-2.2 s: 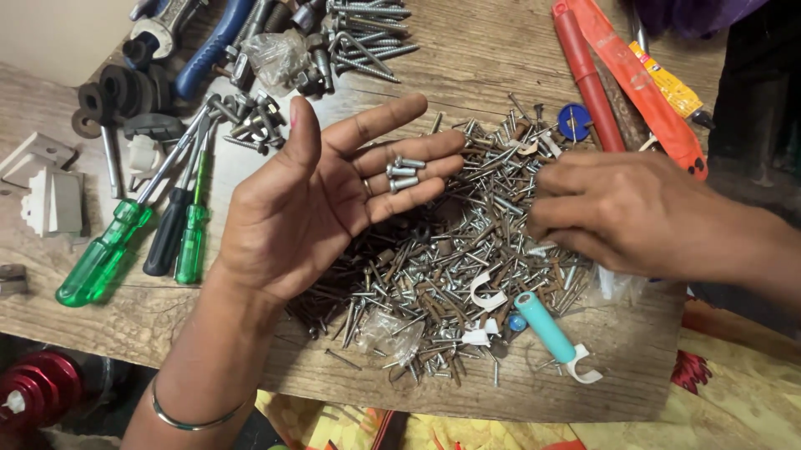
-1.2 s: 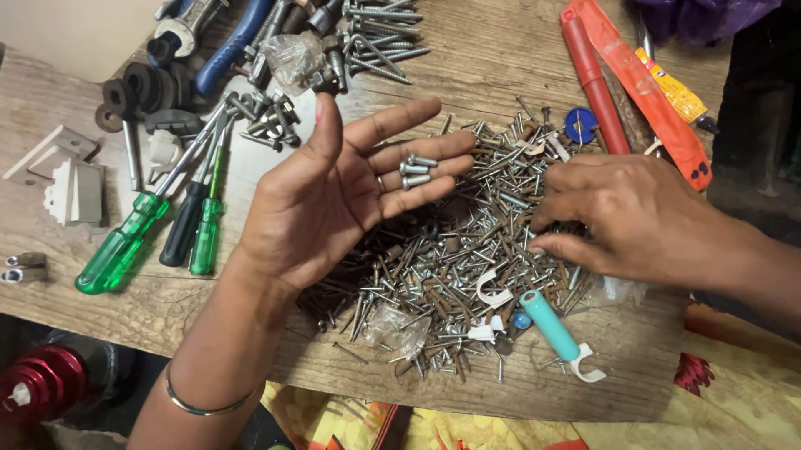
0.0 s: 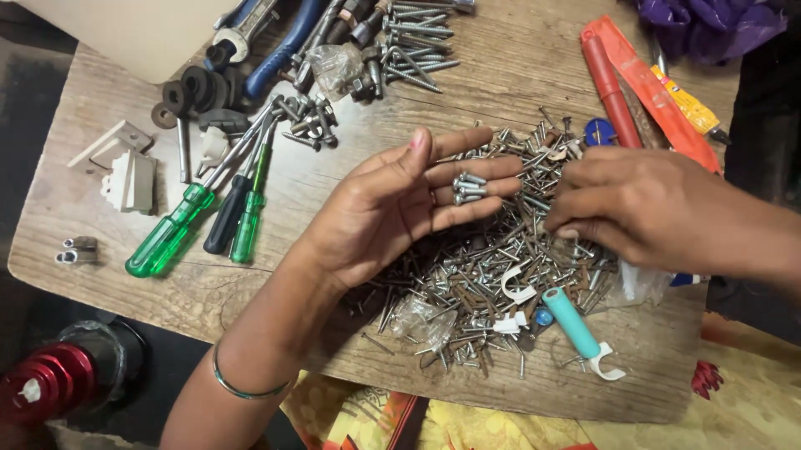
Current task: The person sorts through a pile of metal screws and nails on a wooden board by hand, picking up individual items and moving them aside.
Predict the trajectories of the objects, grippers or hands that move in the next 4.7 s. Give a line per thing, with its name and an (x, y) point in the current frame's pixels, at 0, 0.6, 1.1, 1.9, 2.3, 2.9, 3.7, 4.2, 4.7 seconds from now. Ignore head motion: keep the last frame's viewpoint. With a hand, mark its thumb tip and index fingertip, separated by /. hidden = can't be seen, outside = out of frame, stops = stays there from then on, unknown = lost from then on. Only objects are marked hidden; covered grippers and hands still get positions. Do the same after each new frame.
handful of short silver bolts: (469, 188) (467, 190) (464, 191) (421, 133) (438, 159) (461, 174) (433, 157) stops
white C-shaped pipe clip: (516, 286) (516, 286) (516, 286) (516, 286) (516, 286) (516, 286) (530, 251) (535, 260) hidden
left hand: (423, 126)/(490, 130) (418, 126)/(489, 135) (412, 122)/(488, 134) (349, 86)/(435, 78) (373, 97)/(453, 102) (419, 110)/(494, 139) (379, 97)/(454, 108) (380, 95)/(457, 109) (376, 94)/(449, 105)
right hand: (569, 237)/(550, 216) (571, 241)/(543, 222) (570, 230)/(572, 219) (502, 233)/(499, 221) (481, 256)/(477, 244) (503, 189)/(492, 165) (574, 284)/(549, 261) (555, 281)/(523, 250) (573, 259)/(543, 228)

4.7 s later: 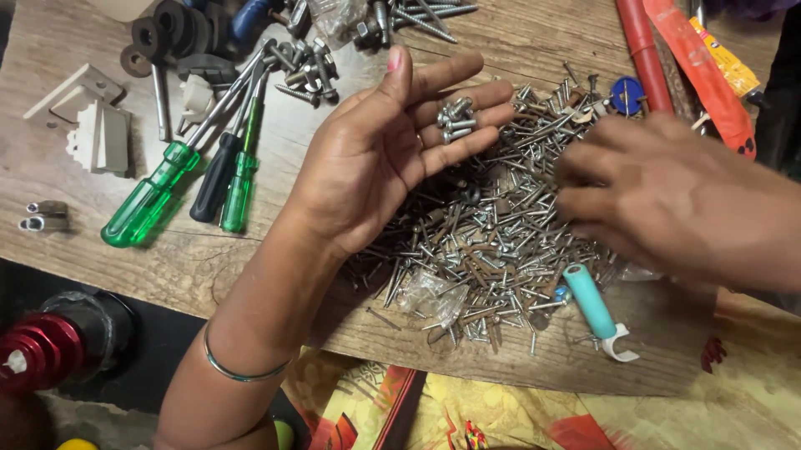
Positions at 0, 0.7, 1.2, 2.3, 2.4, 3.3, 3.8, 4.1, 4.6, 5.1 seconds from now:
handful of short silver bolts: (457, 119) (440, 101) (394, 68) (399, 71) (398, 73) (407, 79) (409, 76) (409, 77) (410, 81) (417, 88)
left hand: (396, 39)/(474, 60) (352, 15)/(456, 31) (279, 1)/outside outside/(408, 4) (292, 2)/(405, 6) (308, 12)/(418, 12) (311, 9)/(420, 16) (310, 9)/(420, 18) (313, 14)/(421, 20) (324, 15)/(428, 27)
right hand: (594, 238)/(562, 204) (618, 211)/(521, 171) (520, 218)/(423, 214) (490, 264)/(433, 231) (527, 247)/(466, 222) (605, 154)/(548, 118) (592, 171)/(494, 139) (610, 271)/(510, 234) (650, 168)/(579, 137) (615, 216)/(547, 123)

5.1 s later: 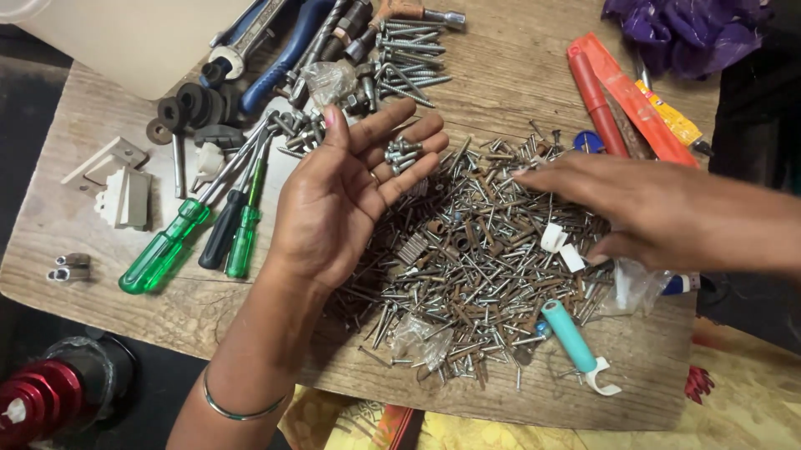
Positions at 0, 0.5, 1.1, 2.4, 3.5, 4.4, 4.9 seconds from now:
handful of short silver bolts: (402, 154) (406, 154) (417, 159) (422, 163) (418, 162) (410, 162) (408, 160)
white C-shaped pipe clip: (553, 238) (483, 251) (478, 249) (478, 249) (478, 249) (544, 194) hidden
white plastic cable clip: (571, 257) (518, 265) (513, 281) (513, 281) (513, 281) (574, 233) hidden
left hand: (324, 105)/(411, 105) (329, 104)/(413, 105) (345, 107)/(424, 112) (354, 97)/(430, 116) (348, 99)/(427, 114) (335, 102)/(421, 112) (334, 100)/(417, 111)
right hand: (590, 256)/(521, 175) (536, 244)/(475, 195) (601, 188)/(560, 156) (601, 228)/(580, 207) (585, 231)/(559, 201) (586, 234)/(534, 207) (541, 261)/(513, 239)

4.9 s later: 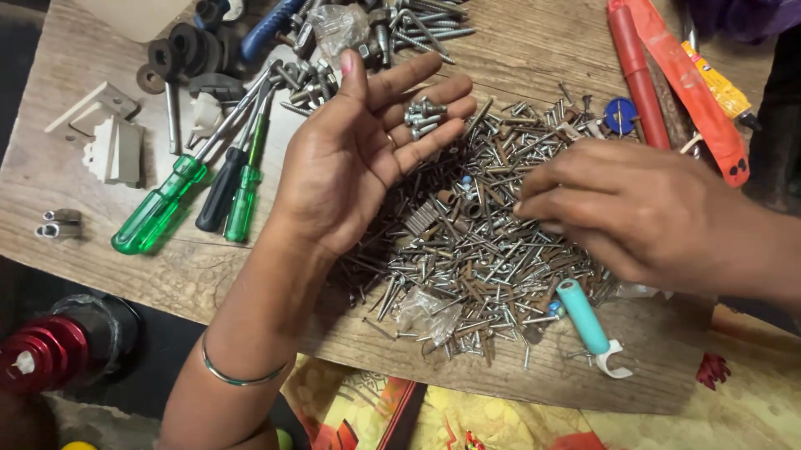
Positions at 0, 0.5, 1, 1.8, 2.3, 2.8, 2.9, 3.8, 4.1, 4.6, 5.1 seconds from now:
handful of short silver bolts: (424, 116) (426, 121) (432, 124) (457, 147) (484, 176) (434, 113) (427, 111) (416, 109) (415, 115) stops
teal cylindrical battery: (583, 318) (583, 318) (583, 318) (583, 318) (583, 318) (583, 318) (583, 318) (583, 318) (583, 318) (583, 318) (591, 335)
left hand: (343, 38)/(436, 60) (347, 44)/(438, 64) (354, 42)/(448, 68) (387, 72)/(475, 94) (428, 99)/(512, 134) (361, 41)/(455, 57) (354, 50)/(447, 56) (354, 60)/(425, 62) stops
right hand: (563, 235)/(534, 210) (521, 228)/(506, 220) (521, 234)/(518, 217) (530, 220)/(509, 206) (549, 189)/(556, 161) (547, 218)/(529, 180) (529, 256)/(493, 215) (616, 291)/(535, 283) (601, 358)/(500, 326) (604, 254)/(531, 245) (607, 322)/(550, 301)

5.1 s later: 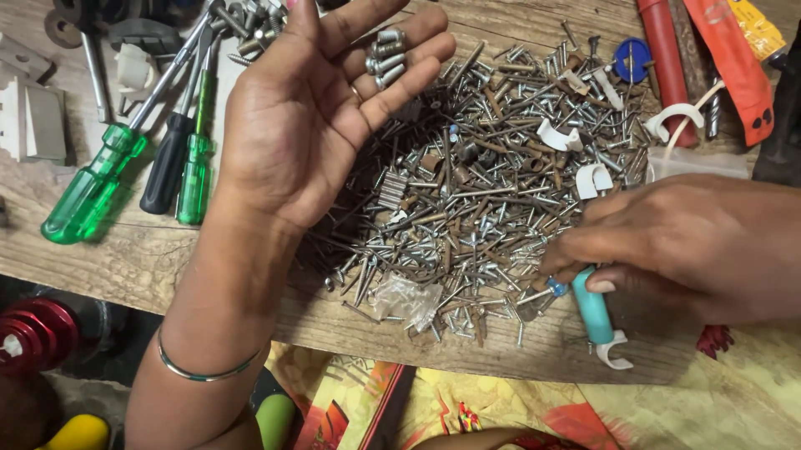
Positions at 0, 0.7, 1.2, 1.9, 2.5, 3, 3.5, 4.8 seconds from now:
right hand: (610, 289)/(548, 267) (574, 245)/(513, 194) (555, 256)/(499, 193) (544, 265)/(489, 221) (545, 261)/(485, 223) (540, 262)/(494, 237) (616, 233)/(554, 210) (623, 194)/(549, 171)

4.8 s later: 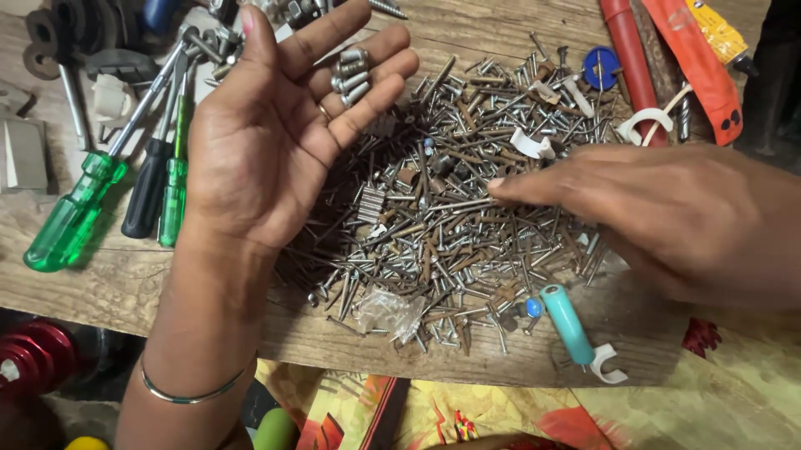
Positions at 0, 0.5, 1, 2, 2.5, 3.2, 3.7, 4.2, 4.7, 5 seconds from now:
handful of short silver bolts: (352, 75) (320, 47) (318, 30) (332, 40) (339, 52) (337, 55) (332, 55) (331, 53) (336, 61) (340, 69)
white C-shaped pipe clip: (531, 145) (531, 145) (531, 145) (531, 145) (531, 145) (531, 145) (531, 145) (531, 145) (534, 155) (503, 194)
pile of screws and nails: (447, 205) (442, 221) (457, 219) (463, 208) (471, 200) (457, 213) (458, 208) (454, 210) stops
left hand: outside/(364, 10) outside outside outside outside outside outside outside outside outside
right hand: (594, 200)/(520, 181) (482, 247)/(408, 209) (460, 250)/(335, 268) (547, 232)/(444, 231) (615, 221)/(523, 221) (547, 218)/(413, 216) (557, 211)/(434, 217) (524, 229)/(426, 228) (564, 150)/(486, 117) (536, 185)/(468, 157)

